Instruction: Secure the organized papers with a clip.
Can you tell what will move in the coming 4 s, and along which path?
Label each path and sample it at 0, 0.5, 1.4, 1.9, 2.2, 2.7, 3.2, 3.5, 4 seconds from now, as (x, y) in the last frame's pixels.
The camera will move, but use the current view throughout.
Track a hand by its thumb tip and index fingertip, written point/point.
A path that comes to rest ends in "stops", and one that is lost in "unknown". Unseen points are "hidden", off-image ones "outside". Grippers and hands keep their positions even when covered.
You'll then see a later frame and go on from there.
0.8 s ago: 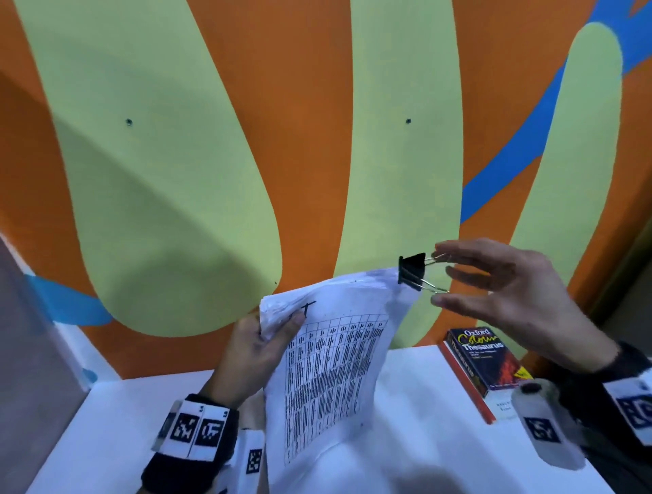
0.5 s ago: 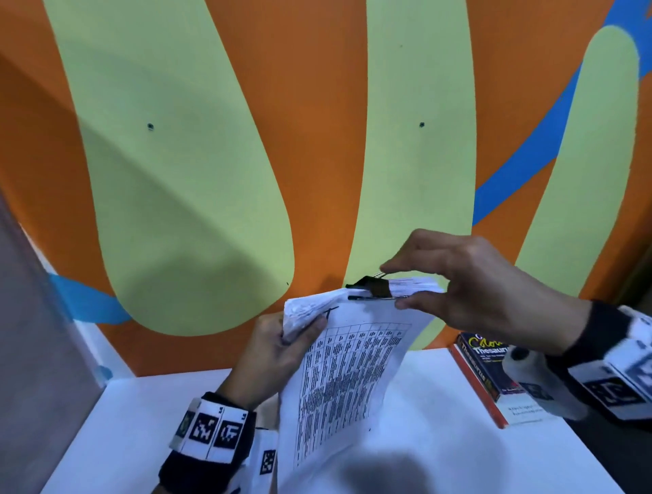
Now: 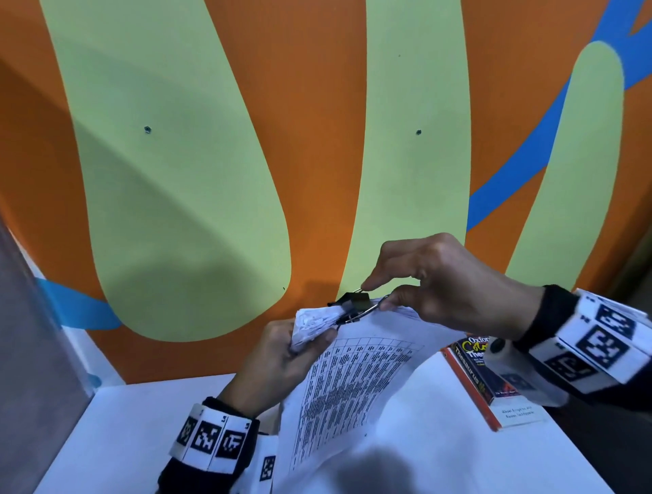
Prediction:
stack of printed papers: (346, 392) (344, 394) (348, 396) (351, 389) (334, 396) (335, 403) (337, 398) (330, 432) (324, 480)
black binder clip: (354, 303) (366, 307) (356, 303) (362, 305) (328, 301) (320, 312) (324, 303) (310, 316) (310, 384)
left hand: (332, 332)/(321, 335) (339, 334)/(343, 321) (327, 324)/(333, 326) (328, 321)/(335, 320) (299, 316)/(303, 310) (316, 405)/(298, 387) (303, 440)/(285, 455) (295, 475)/(280, 480) outside/(261, 465)
right hand: (379, 308)/(361, 291) (388, 299)/(369, 294) (365, 367)/(340, 259) (371, 333)/(385, 315) (387, 327)/(397, 319) (382, 387)/(385, 358) (389, 430)/(392, 419) (394, 455)/(396, 446) outside/(368, 461)

